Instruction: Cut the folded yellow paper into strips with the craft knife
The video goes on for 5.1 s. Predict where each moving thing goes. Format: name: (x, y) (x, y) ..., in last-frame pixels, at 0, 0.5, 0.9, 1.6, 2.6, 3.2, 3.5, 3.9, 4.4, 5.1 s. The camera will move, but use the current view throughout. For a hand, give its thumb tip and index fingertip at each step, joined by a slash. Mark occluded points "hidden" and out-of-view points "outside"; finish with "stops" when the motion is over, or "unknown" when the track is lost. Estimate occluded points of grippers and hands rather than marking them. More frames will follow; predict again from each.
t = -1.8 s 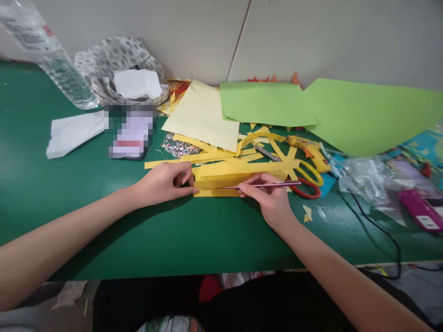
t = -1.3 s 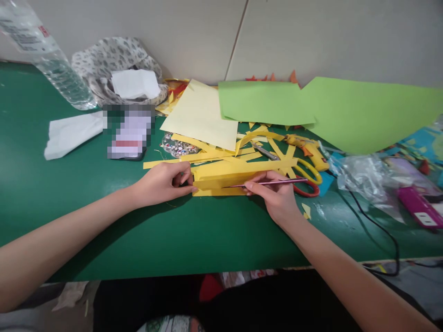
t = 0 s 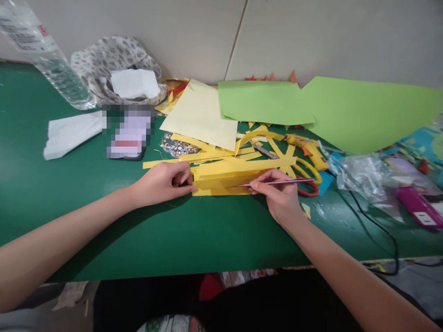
pink craft knife: (274, 183) (276, 184) (279, 186) (284, 182) (289, 170) (269, 187) (254, 195) (280, 188) (282, 190) (268, 174)
folded yellow paper: (227, 178) (228, 178) (231, 175) (227, 166) (227, 177) (203, 220) (217, 216) (222, 177) (221, 182) (221, 194)
left hand: (193, 188)/(177, 181) (193, 187)/(176, 181) (193, 185)/(176, 181) (192, 185)/(193, 183) (186, 173)/(190, 178) (191, 179)/(176, 183) (193, 187)/(195, 187) (189, 166)/(178, 162) (194, 178)/(191, 180) (201, 180)/(193, 185)
right hand: (250, 182)/(256, 184) (251, 184)/(256, 185) (254, 186)/(259, 187) (262, 179)/(268, 183) (270, 161)/(260, 159) (245, 181)/(239, 180) (224, 205)/(235, 197) (244, 187)/(260, 183) (243, 190)/(260, 186) (238, 182)/(254, 166)

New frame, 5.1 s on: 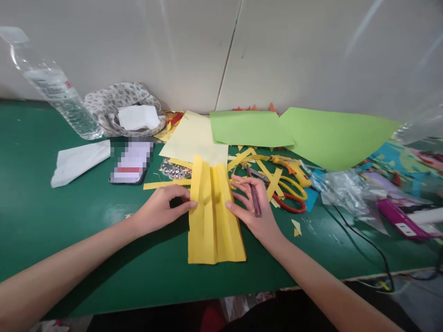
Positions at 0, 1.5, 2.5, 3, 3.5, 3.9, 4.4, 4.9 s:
pink craft knife: (254, 194) (240, 185) (234, 195) (234, 191) (235, 189) (236, 191) (239, 185) (253, 214)
folded yellow paper: (215, 214) (223, 188) (210, 167) (205, 179) (206, 171) (206, 168) (208, 169) (207, 174)
left hand: (195, 201)/(189, 206) (204, 187)/(204, 189) (204, 196)/(199, 207) (205, 198)/(203, 209) (206, 196)/(195, 211) (207, 197)/(196, 210) (204, 211)/(209, 207) (208, 225)/(217, 215)
right hand: (229, 202)/(241, 187) (222, 182)/(232, 183) (216, 194)/(225, 192) (212, 193)/(225, 188) (214, 192)/(227, 188) (214, 192)/(228, 188) (219, 188)/(230, 184) (246, 205)/(222, 193)

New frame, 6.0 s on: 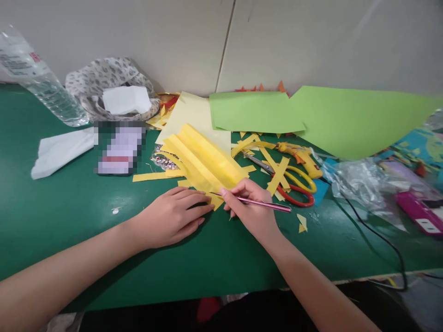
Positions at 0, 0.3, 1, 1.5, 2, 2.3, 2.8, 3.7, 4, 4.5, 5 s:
pink craft knife: (253, 202) (253, 205) (253, 207) (252, 207) (254, 211) (256, 213) (259, 216) (266, 224) (269, 228) (275, 232) (280, 236)
right hand: (220, 192)/(233, 199) (220, 191)/(230, 199) (217, 190)/(223, 202) (217, 191)/(224, 204) (219, 194)/(226, 206) (220, 196)/(227, 208) (221, 198)/(229, 210) (228, 203)/(234, 217) (230, 205)/(238, 220) (233, 208)/(241, 224) (251, 217)/(234, 200)

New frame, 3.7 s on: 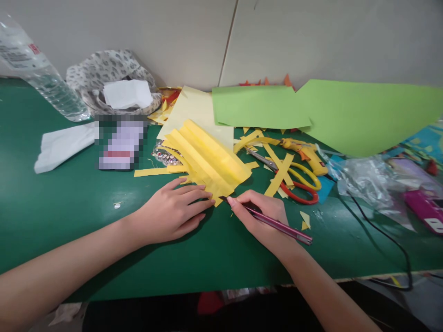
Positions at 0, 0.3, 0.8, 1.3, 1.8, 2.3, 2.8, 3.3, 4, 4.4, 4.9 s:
pink craft knife: (269, 220) (272, 225) (277, 229) (283, 233) (247, 208) (260, 203) (265, 207) (267, 206) (247, 214) (259, 214) (271, 172)
folded yellow paper: (206, 160) (207, 160) (207, 160) (207, 160) (206, 162) (221, 149) (220, 141) (209, 167) (214, 165) (216, 177) (215, 180)
yellow paper strip: hidden hidden hidden hidden hidden (198, 179) (220, 187) (198, 144) stops
left hand: (202, 213)/(214, 205) (203, 213)/(214, 205) (202, 213)/(215, 205) (203, 215)/(216, 205) (203, 215)/(218, 206) (203, 214)/(217, 205) (206, 223)/(221, 207) (197, 197)/(198, 191) (191, 191)/(192, 187) (189, 185)/(196, 175) (195, 193)/(196, 191)
right hand: (230, 199)/(236, 213) (232, 202)/(239, 217) (235, 205)/(243, 220) (254, 214)/(236, 197) (229, 188)/(233, 190) (239, 180)/(247, 182) (244, 181)/(253, 184) (251, 181)/(254, 184) (239, 194)/(229, 193) (242, 192)/(235, 184) (235, 185)/(240, 192)

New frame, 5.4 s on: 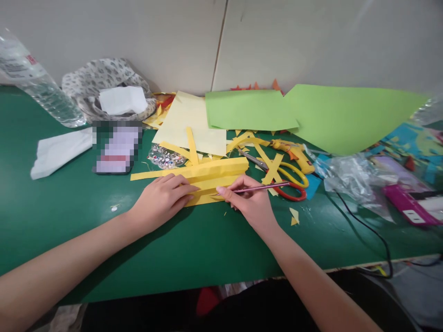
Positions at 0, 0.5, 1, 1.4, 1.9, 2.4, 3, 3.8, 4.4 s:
pink craft knife: (253, 189) (243, 187) (244, 185) (245, 184) (244, 185) (256, 182) (270, 180) (291, 178) (289, 178)
yellow paper strip: (273, 170) (273, 170) (273, 170) (273, 170) (273, 170) (278, 166) (291, 168) (301, 165) (311, 182)
right hand: (217, 188)/(231, 194) (219, 185)/(229, 191) (222, 184)/(232, 190) (223, 183)/(233, 190) (222, 183)/(232, 190) (234, 180)/(244, 188) (247, 179)/(259, 185) (262, 176)/(273, 183) (261, 175)/(273, 183)

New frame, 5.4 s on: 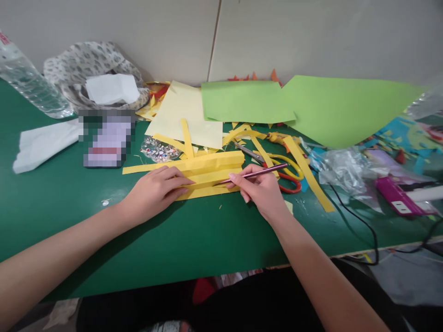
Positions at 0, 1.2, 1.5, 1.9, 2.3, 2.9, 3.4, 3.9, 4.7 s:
pink craft knife: (252, 174) (304, 168) (269, 176) (237, 179) (239, 178) (252, 176) (237, 178) (246, 177) (239, 179)
right hand: (229, 174)/(241, 180) (270, 167)/(283, 174) (243, 175)/(250, 181) (218, 177)/(227, 184) (220, 177)/(230, 184) (233, 175)/(243, 181) (218, 177)/(227, 184) (226, 176)/(236, 183) (219, 178)/(229, 185)

